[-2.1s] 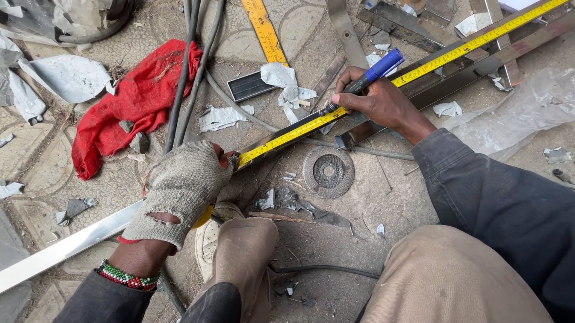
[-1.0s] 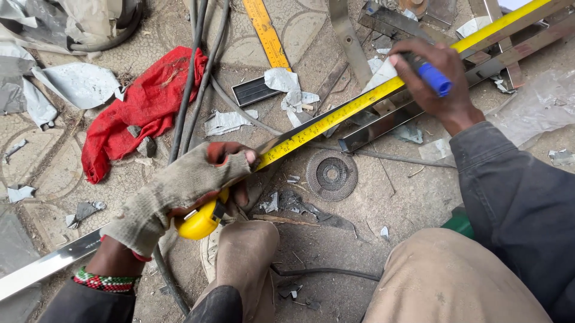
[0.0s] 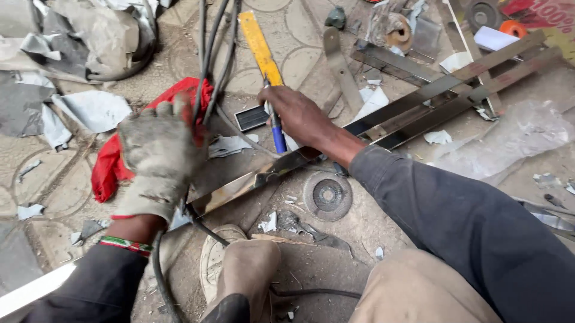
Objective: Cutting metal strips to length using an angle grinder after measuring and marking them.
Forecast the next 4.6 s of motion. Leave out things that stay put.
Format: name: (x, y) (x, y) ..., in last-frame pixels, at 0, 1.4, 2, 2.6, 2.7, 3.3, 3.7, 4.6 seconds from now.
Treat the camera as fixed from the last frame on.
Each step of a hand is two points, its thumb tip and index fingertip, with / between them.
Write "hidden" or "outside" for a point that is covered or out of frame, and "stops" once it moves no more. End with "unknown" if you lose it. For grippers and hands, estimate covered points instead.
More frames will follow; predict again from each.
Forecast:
blue-capped marker: (276, 126) (399, 153) (367, 145) (368, 152) (372, 151) (361, 137) (345, 128) (363, 138)
yellow try square with black handle: (263, 58) (302, 122) (304, 121) (303, 121) (303, 121) (299, 129) (298, 123) (304, 113)
long shiny metal bar: (274, 169) (274, 169) (274, 169) (274, 169) (274, 169) (306, 165) (301, 159) (308, 154)
left hand: (205, 131)/(183, 102) (299, 198)/(320, 162) (300, 203)/(321, 162) (299, 201)/(320, 161) (299, 201)/(320, 161) (299, 207)/(319, 165) (298, 201)/(317, 162) (307, 185)/(322, 152)
right hand: (273, 113)/(260, 99) (373, 137)/(363, 131) (344, 147)/(342, 137) (346, 155)/(346, 147) (349, 156)/(348, 148) (351, 152)/(344, 131) (341, 141)/(338, 128) (343, 144)/(337, 131)

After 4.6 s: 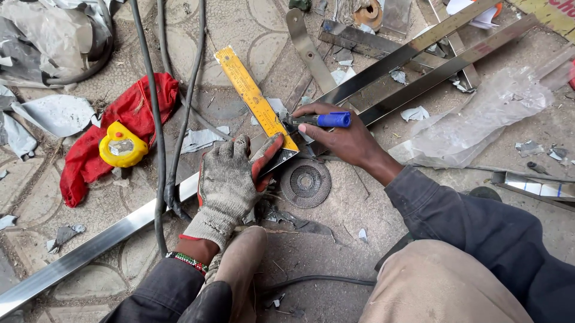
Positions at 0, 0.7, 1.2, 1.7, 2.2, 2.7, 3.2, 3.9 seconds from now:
blue-capped marker: (320, 120) (330, 117) (323, 115) (320, 105) (319, 115) (328, 134) (322, 111) (313, 106)
yellow try square with black handle: (257, 100) (259, 102) (262, 119) (262, 104) (262, 103) (261, 103) (264, 110) (264, 105)
left hand: (272, 174)/(283, 138) (272, 172)/(281, 141) (270, 187)/(281, 148) (273, 180)/(284, 140) (278, 175)/(286, 141) (278, 175)/(286, 142) (278, 182)/(288, 145) (277, 177)/(287, 142)
right hand: (300, 128)/(294, 116) (307, 125)/(300, 117) (321, 132)/(312, 115) (312, 122)/(310, 109) (303, 120)/(297, 110) (306, 141)/(302, 136) (317, 130)/(307, 114) (310, 129)/(306, 113)

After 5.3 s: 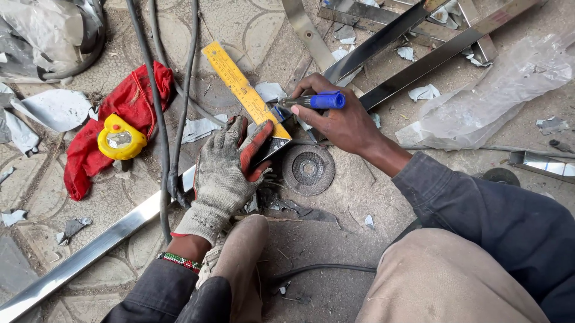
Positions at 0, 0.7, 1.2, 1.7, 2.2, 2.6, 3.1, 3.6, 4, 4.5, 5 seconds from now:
blue-capped marker: (313, 100) (273, 133) (264, 122) (259, 127) (230, 46) (203, 69) (197, 92) outside hidden hidden hidden
yellow try square with black handle: (246, 92) (125, 76) stops
long shiny metal bar: (261, 131) (261, 131) (261, 131) (261, 131) (261, 131) (261, 131) (261, 131) (247, 143) (223, 168) (290, 121) (245, 139)
green and black angle grinder: (435, 221) (435, 221) (435, 221) (435, 221) (435, 221) (435, 221) (435, 221) (435, 221) (435, 221) (435, 221) (427, 149)
left hand: (265, 165)/(273, 126) (233, 75)/(252, 42) (210, 75)/(240, 50) (210, 75)/(207, 63) (109, 51)/(143, 41) (114, 59)/(153, 39) (161, 75)/(127, 27) (299, 63)/(285, 40) (345, 92)/(327, 84) (373, 151)/(372, 130) (431, 206)/(408, 147)
right hand: (295, 108)/(294, 94) (263, 116)/(252, 127) (238, 107)/(247, 121) (225, 103)/(237, 131) (216, 39)/(216, 41) (200, 86)/(198, 58) (215, 93)/(200, 103) outside outside (498, 285)/(486, 274) (403, 163)/(426, 160)

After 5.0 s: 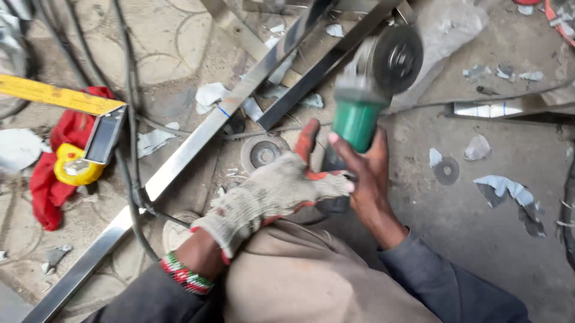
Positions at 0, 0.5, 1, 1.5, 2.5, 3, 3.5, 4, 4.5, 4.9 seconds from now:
long shiny metal bar: (199, 137) (199, 137) (199, 137) (207, 142) (208, 148) (210, 147) (206, 149) (206, 149) (201, 150) (200, 149)
green and black angle grinder: (359, 117) (277, 85) (275, 94) (325, 120) (316, 141) (312, 138) (307, 133) (297, 129) (288, 121) (306, 129)
left hand: (346, 168)/(331, 120) (274, 178)/(242, 119) (234, 157)/(242, 121) (201, 168)/(193, 139) (210, 169)/(189, 138) (211, 169)/(190, 139) (205, 170)/(185, 139) (205, 167)/(186, 139) (202, 177)/(181, 147) (198, 177)/(179, 144)
right hand: (328, 135)/(353, 127) (256, 63)/(271, 62) (257, 71)/(262, 65) (290, 103)/(284, 94) (265, 137)/(288, 93) (262, 133)/(284, 91) (254, 129)/(275, 90) (243, 121)/(265, 85) (237, 110)/(261, 89) (259, 117)/(284, 91)

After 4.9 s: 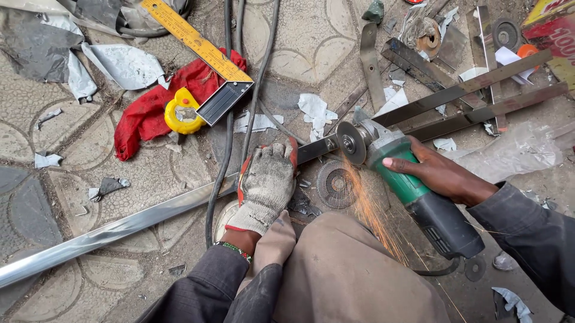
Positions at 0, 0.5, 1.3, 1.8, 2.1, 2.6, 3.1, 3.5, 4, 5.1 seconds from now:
green and black angle grinder: (408, 183) (407, 179) (418, 200) (416, 202) (413, 192) (407, 179) (410, 191) (405, 184) (418, 189) (406, 183)
left hand: (288, 178)/(290, 141) (292, 176)/(290, 148) (298, 180)/(294, 157) (298, 179)/(296, 154) (297, 180)/(294, 156) (297, 179)/(294, 154) (297, 182)/(293, 153) (298, 180)/(293, 156) (300, 170)/(296, 154) (299, 179)/(294, 155)
right hand: (391, 157)/(404, 142) (387, 156)/(405, 135) (400, 179)/(397, 157) (397, 178)/(399, 156) (396, 170)/(400, 147) (391, 161)/(399, 138) (396, 172)/(409, 146) (390, 165)/(404, 140) (394, 165)/(406, 134) (394, 164)/(399, 140)

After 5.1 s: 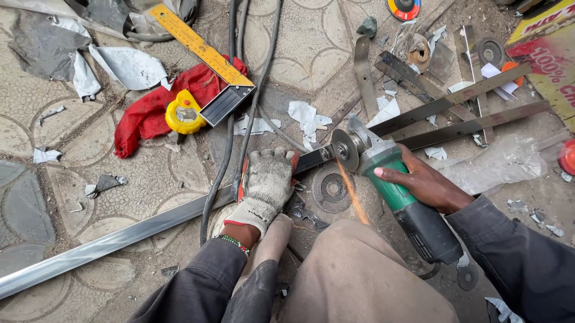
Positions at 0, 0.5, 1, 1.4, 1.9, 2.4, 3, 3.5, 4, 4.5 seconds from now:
green and black angle grinder: (396, 188) (391, 181) (396, 193) (394, 188) (419, 211) (406, 206) (400, 199) (396, 189) (395, 188) (391, 192)
right hand: (384, 170)/(389, 148) (375, 161)/(381, 138) (386, 176)/(393, 151) (378, 168)/(388, 143) (398, 186)/(398, 158) (389, 188)/(393, 159) (383, 179)/(390, 149) (383, 172)/(390, 145) (380, 168)/(388, 142) (378, 175)/(386, 149)

